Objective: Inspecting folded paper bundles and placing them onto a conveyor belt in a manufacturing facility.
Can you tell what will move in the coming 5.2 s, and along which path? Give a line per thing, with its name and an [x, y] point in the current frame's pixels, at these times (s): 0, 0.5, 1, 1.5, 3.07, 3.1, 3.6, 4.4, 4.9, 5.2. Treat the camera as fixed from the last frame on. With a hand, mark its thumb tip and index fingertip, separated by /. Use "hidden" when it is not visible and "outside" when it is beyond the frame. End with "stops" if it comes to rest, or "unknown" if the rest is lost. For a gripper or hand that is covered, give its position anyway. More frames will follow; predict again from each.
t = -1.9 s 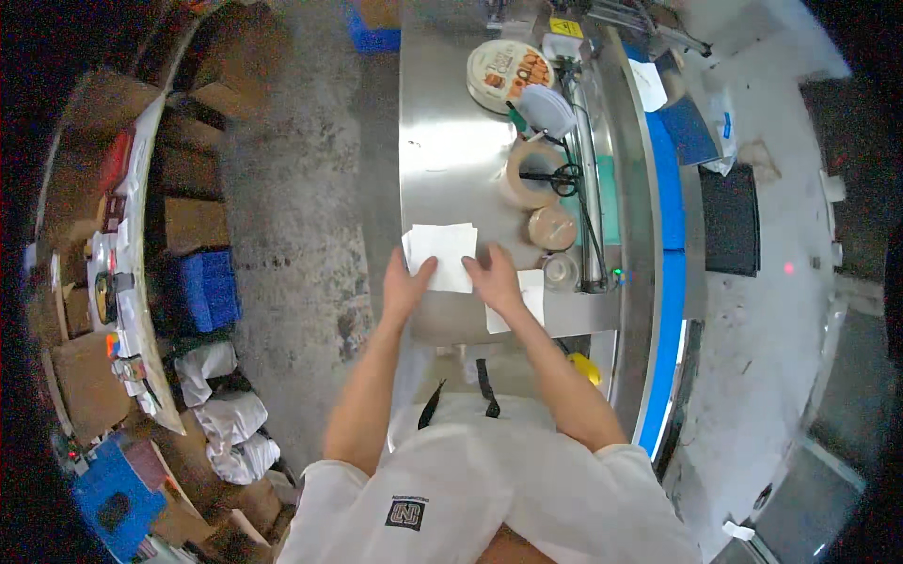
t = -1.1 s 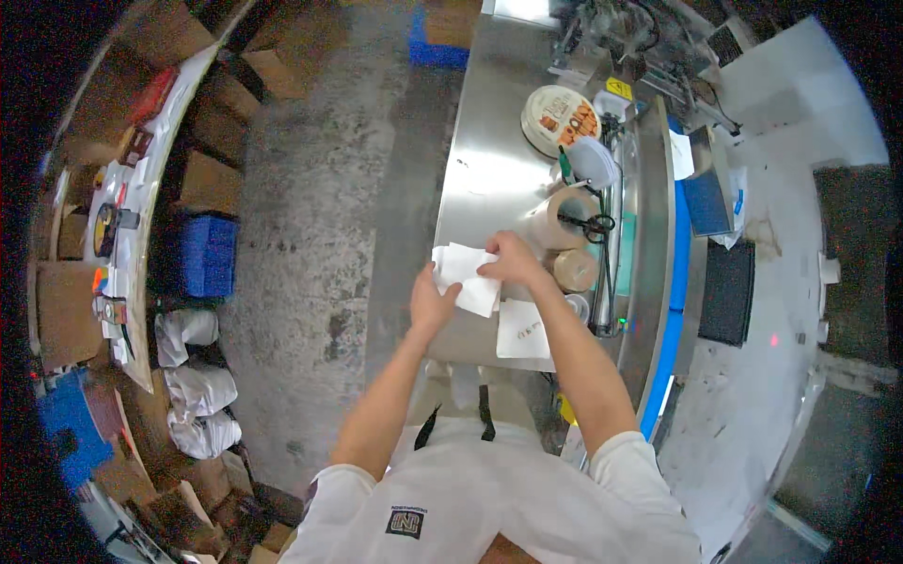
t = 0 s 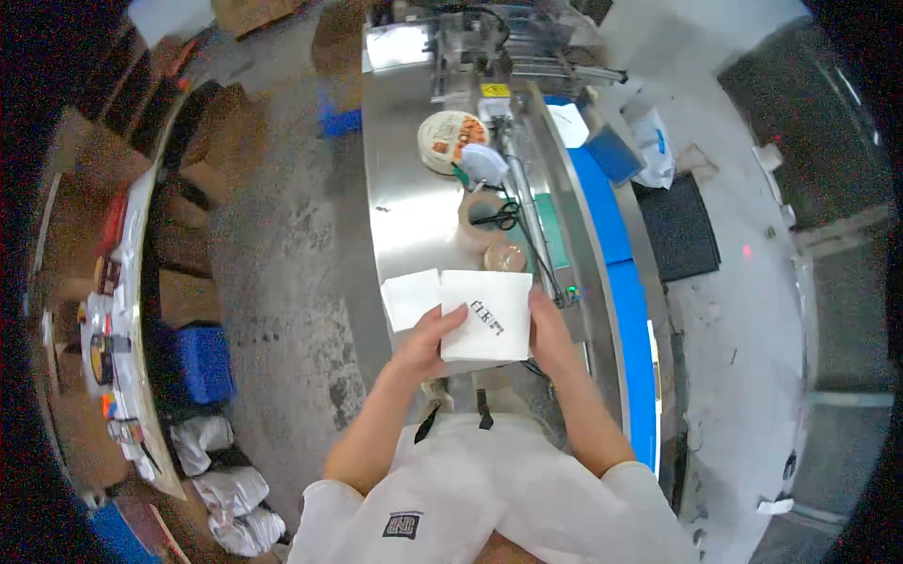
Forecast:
white napkin bundle with printed logo: [485, 316] [538, 316] [551, 314] [546, 318] [561, 122] stops
plain white napkin bundle: [411, 298] [411, 298] [411, 298] [411, 298] [411, 298] [411, 298] [411, 298] [410, 311] [413, 310] [398, 314]
left hand: [467, 306]/[475, 305] [535, 309]/[532, 295] [509, 275]/[522, 277] [536, 292]/[535, 281] [486, 326]/[482, 326] [486, 326]/[483, 326] [487, 325]/[483, 326] [401, 309]/[385, 311] [406, 308]/[398, 317] [395, 313]/[390, 318]
right hand: [533, 291]/[516, 285] [558, 305]/[577, 279] [575, 316]/[580, 308] [580, 291]/[575, 280] [573, 128]/[570, 137] [573, 129]/[571, 138] [573, 130]/[571, 136] [566, 207]/[564, 205] [428, 312]/[441, 296] [414, 317]/[423, 299]

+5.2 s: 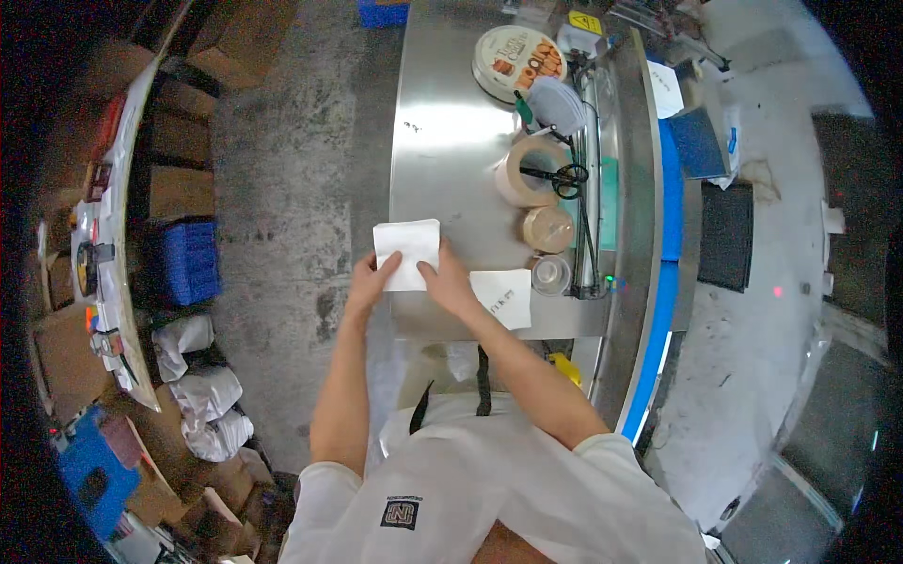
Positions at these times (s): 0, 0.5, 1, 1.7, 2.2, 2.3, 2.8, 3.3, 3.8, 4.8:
plain white napkin bundle: [408, 254] [409, 258] [409, 260] [419, 256] [451, 287] [469, 297] [480, 324] [428, 294] [483, 289] [571, 371]
white napkin bundle with printed logo: [501, 299] [498, 303] [500, 311] [499, 323] [531, 336] [538, 351] [536, 355] [524, 327] [595, 373] [605, 473]
left hand: [404, 256]/[397, 256] [402, 267]/[392, 254] [386, 275]/[364, 268] [420, 266]/[389, 249] [443, 287]/[430, 264] [465, 299]/[458, 271] [481, 335]/[492, 307] [403, 297]/[422, 287] [446, 291]/[470, 278] [575, 373]/[578, 366]
right hand: [426, 263]/[442, 242] [507, 295]/[502, 263] [512, 297]/[507, 278] [513, 317]/[512, 299] [556, 341]/[554, 307] [564, 350]/[561, 313] [552, 351]/[558, 308] [558, 341]/[557, 310] [614, 393]/[612, 368] [595, 475]/[603, 459]

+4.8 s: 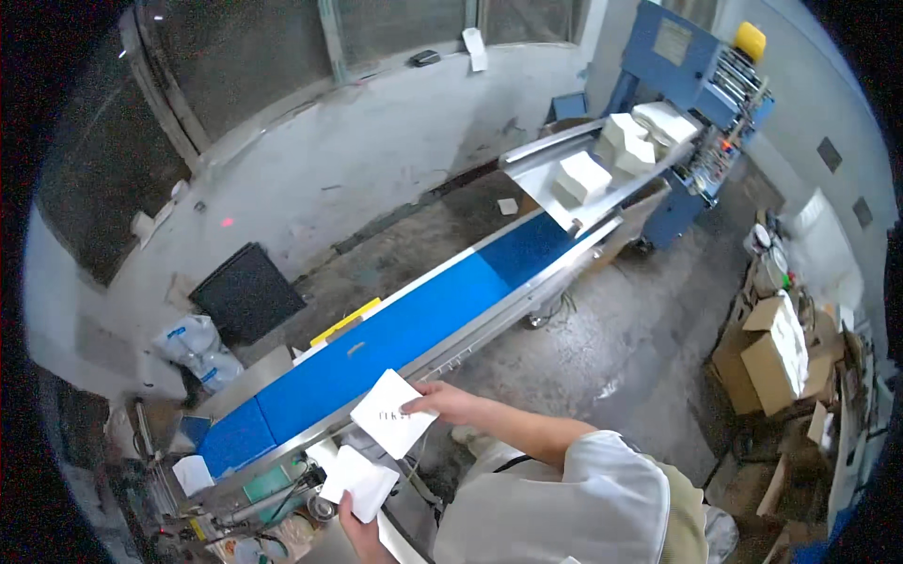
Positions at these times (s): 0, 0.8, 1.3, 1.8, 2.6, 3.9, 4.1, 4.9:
plain white napkin bundle: [358, 482] [369, 512] [397, 534] [397, 515] [382, 508] [355, 538] [350, 536] [345, 513]
white napkin bundle with printed logo: [394, 413] [412, 509] [428, 525] [414, 479] [413, 484] [382, 484] [374, 485] [341, 470]
left hand: [348, 497]/[351, 482] [363, 524]/[356, 512] [393, 537]/[395, 517] [391, 524]/[390, 506] [383, 506]/[386, 488] [359, 535]/[344, 517] [353, 538]/[339, 516] [338, 531]/[326, 510]
right hand: [407, 412]/[396, 402] [414, 500]/[396, 487] [429, 506]/[408, 486] [434, 483]/[425, 456] [421, 466]/[419, 452] [391, 479]/[377, 463] [388, 477]/[372, 459] [371, 474]/[364, 442]

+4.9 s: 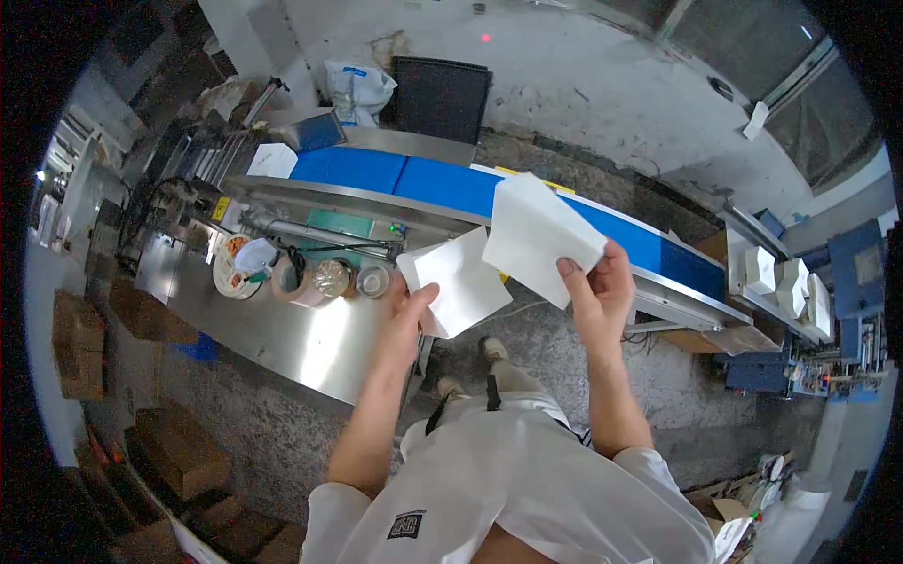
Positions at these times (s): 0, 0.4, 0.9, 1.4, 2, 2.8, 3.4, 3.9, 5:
plain white napkin bundle: [454, 282] [454, 301] [454, 324] [488, 321] [472, 289] [414, 311] [366, 367] stops
white napkin bundle with printed logo: [540, 238] [490, 305] [505, 295] [545, 269] [520, 305] [455, 300] [392, 351] [392, 350] [384, 349]
left hand: [435, 289]/[433, 267] [449, 307]/[465, 290] [462, 302]/[472, 287] [472, 309]/[480, 299] [473, 306]/[495, 304] [430, 322]/[425, 302] [382, 365]/[356, 366] [379, 362]/[346, 369] [381, 365]/[344, 372]
right hand: [568, 263]/[588, 238] [541, 325]/[531, 310] [551, 299]/[556, 264] [567, 289]/[568, 253] [548, 314]/[547, 290] [494, 319]/[473, 301] [399, 342]/[401, 340] [411, 381]/[389, 335] [410, 381]/[381, 325]

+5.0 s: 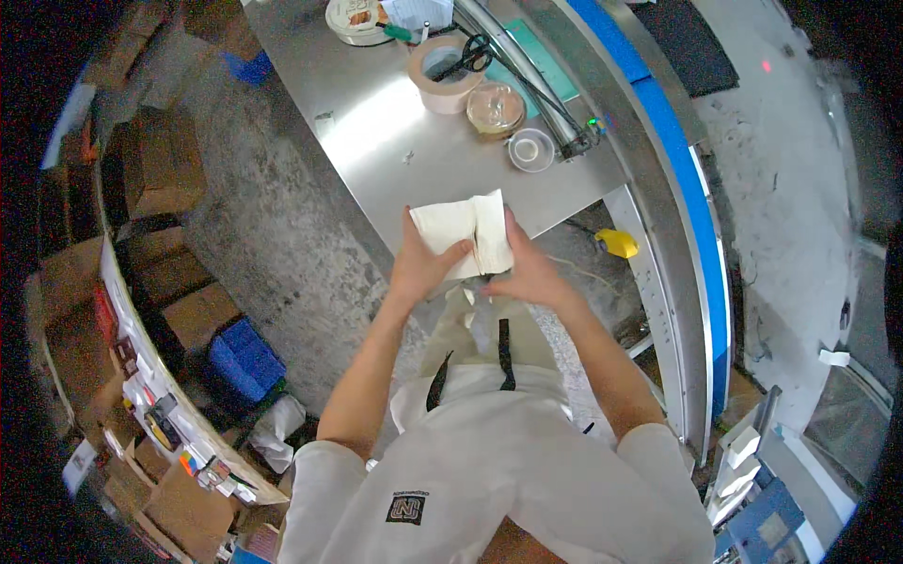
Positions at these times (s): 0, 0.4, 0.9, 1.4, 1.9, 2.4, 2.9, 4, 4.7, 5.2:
white napkin bundle with printed logo: [491, 233] [492, 233] [494, 233] [496, 233] [495, 234] [487, 231] [495, 228] [502, 411] [567, 393] [569, 336]
left hand: [472, 246]/[412, 210] [472, 242]/[430, 180] [469, 234]/[475, 190] [468, 220]/[468, 177] [476, 245]/[442, 224] [487, 249]/[446, 217] [470, 250]/[417, 214] [477, 383]/[506, 331] [547, 390]/[562, 327] [443, 238]/[421, 219]
right hand: [489, 290]/[510, 205] [488, 280]/[516, 199] [492, 278]/[519, 200] [493, 281]/[519, 203] [493, 279]/[514, 205] [494, 278]/[503, 215] [488, 258]/[513, 204] [499, 367]/[497, 304] [575, 373]/[569, 309] [580, 324]/[580, 277]

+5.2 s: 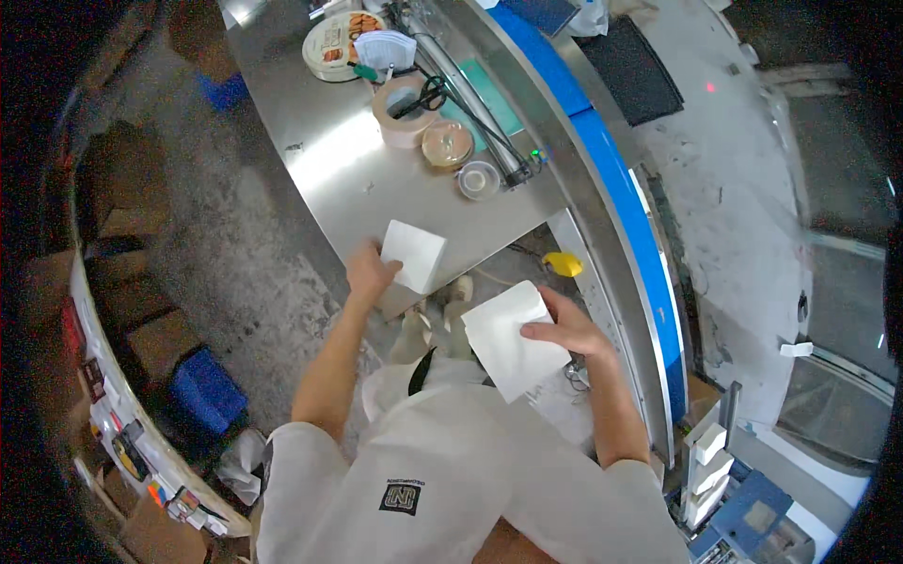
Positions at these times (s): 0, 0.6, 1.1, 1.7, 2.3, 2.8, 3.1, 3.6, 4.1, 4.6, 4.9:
plain white napkin bundle: [413, 255] [331, 288] [419, 311] [442, 345] [428, 326] [436, 324] [461, 306] [478, 278] [467, 282] [443, 245] [419, 241]
white napkin bundle with printed logo: [515, 340] [441, 260] [415, 250] stops
thin white folded napkin: hidden hidden hidden hidden hidden hidden [413, 321] [357, 192] stops
left hand: [399, 265]/[379, 247] [327, 304]/[315, 286] [411, 321]/[409, 290] [436, 342]/[442, 324] [417, 315]/[425, 308] [423, 317]/[431, 306] [410, 312]/[414, 306] [359, 199]/[334, 191] [449, 266]/[452, 251] [400, 249]/[410, 236] [416, 258]/[417, 238]
right hand: [526, 331]/[524, 292] [445, 247]/[441, 232] [440, 302]/[434, 266] [453, 316]/[440, 264] [462, 308]/[456, 297] [454, 317]/[456, 301] [476, 293]/[478, 283] [500, 265]/[502, 256] [483, 257]/[479, 232] [472, 249]/[468, 220] [451, 224]/[454, 192]

